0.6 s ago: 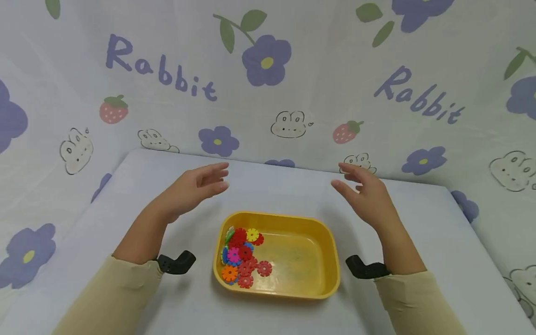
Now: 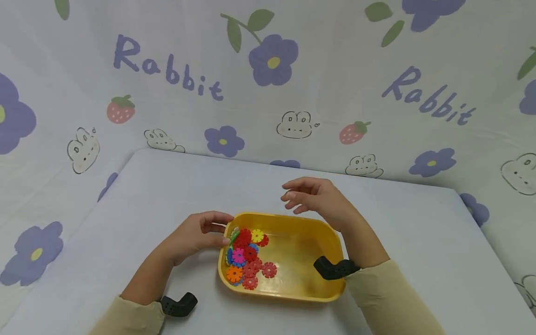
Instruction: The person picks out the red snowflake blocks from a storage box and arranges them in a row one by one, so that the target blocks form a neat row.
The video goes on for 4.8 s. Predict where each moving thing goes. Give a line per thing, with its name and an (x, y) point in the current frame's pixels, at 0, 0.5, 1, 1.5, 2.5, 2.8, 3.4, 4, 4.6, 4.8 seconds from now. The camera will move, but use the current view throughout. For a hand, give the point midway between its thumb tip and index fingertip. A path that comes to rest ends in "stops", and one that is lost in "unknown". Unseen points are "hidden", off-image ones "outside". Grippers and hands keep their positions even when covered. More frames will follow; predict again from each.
red snowflake block: (250, 253) (250, 253) (250, 253) (252, 255) (253, 255) (253, 256) (252, 250) (258, 237) (301, 200) (330, 189)
right hand: (288, 191) (259, 237) (254, 246) (256, 248) (258, 248) (258, 248) (254, 244) (262, 232) (301, 198) (327, 188)

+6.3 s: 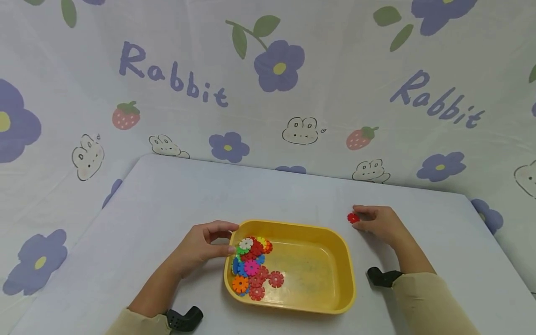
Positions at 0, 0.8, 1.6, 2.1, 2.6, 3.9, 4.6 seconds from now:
red snowflake block: hidden hidden hidden hidden hidden (256, 256) (255, 245)
right hand: (348, 212) (348, 209) (284, 200) (268, 233) (266, 242) (260, 250) (259, 240)

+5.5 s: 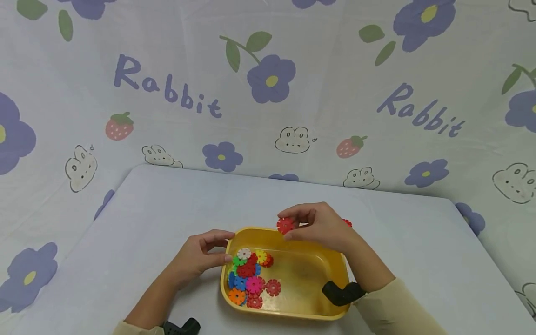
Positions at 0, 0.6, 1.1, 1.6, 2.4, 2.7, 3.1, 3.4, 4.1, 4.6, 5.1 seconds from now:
red snowflake block: (286, 225) (357, 202) (366, 211) (361, 220) (360, 225) stops
right hand: (285, 221) (350, 198) (359, 205) (354, 213) (353, 218) (353, 219) unknown

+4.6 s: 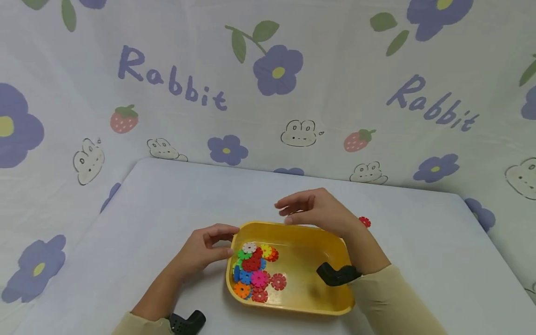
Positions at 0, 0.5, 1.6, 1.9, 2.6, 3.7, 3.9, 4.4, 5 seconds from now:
red snowflake block: (250, 264) (250, 264) (249, 263) (249, 256) (253, 253) (252, 248) (255, 239) (302, 205) (372, 200)
right hand: (284, 209) (264, 248) (256, 252) (254, 250) (254, 250) (255, 245) (257, 236) (298, 203) (361, 196)

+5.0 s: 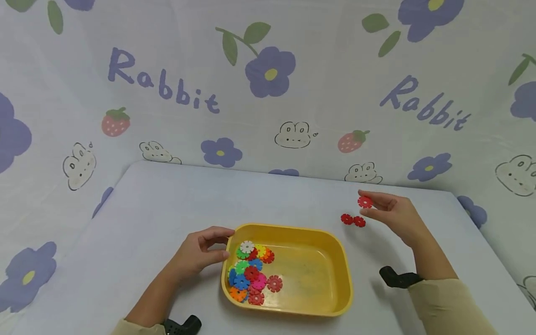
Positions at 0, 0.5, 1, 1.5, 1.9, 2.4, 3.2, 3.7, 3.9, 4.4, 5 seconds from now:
red snowflake block: (365, 202) (375, 216) (372, 220) stops
right hand: (355, 197) (364, 210) (362, 214) (362, 214) (362, 215) (361, 209) (289, 206) (262, 246) (259, 253) (256, 261) (255, 265)

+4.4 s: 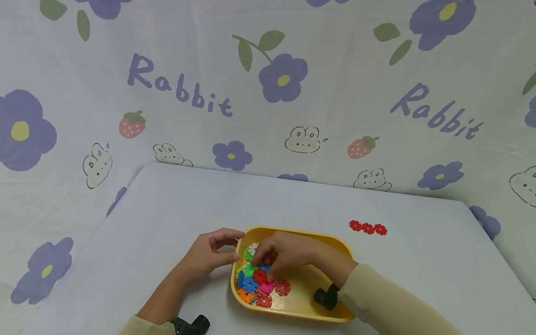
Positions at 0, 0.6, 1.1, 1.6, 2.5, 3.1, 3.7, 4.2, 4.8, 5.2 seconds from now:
red snowflake block: (260, 276) (260, 276) (259, 277) (260, 275) (259, 275) (260, 273) (287, 232) (339, 200) (346, 214) (344, 220)
right hand: (265, 263) (263, 267) (262, 268) (264, 267) (261, 266) (264, 265) (287, 227) (335, 198) (341, 210) (337, 215)

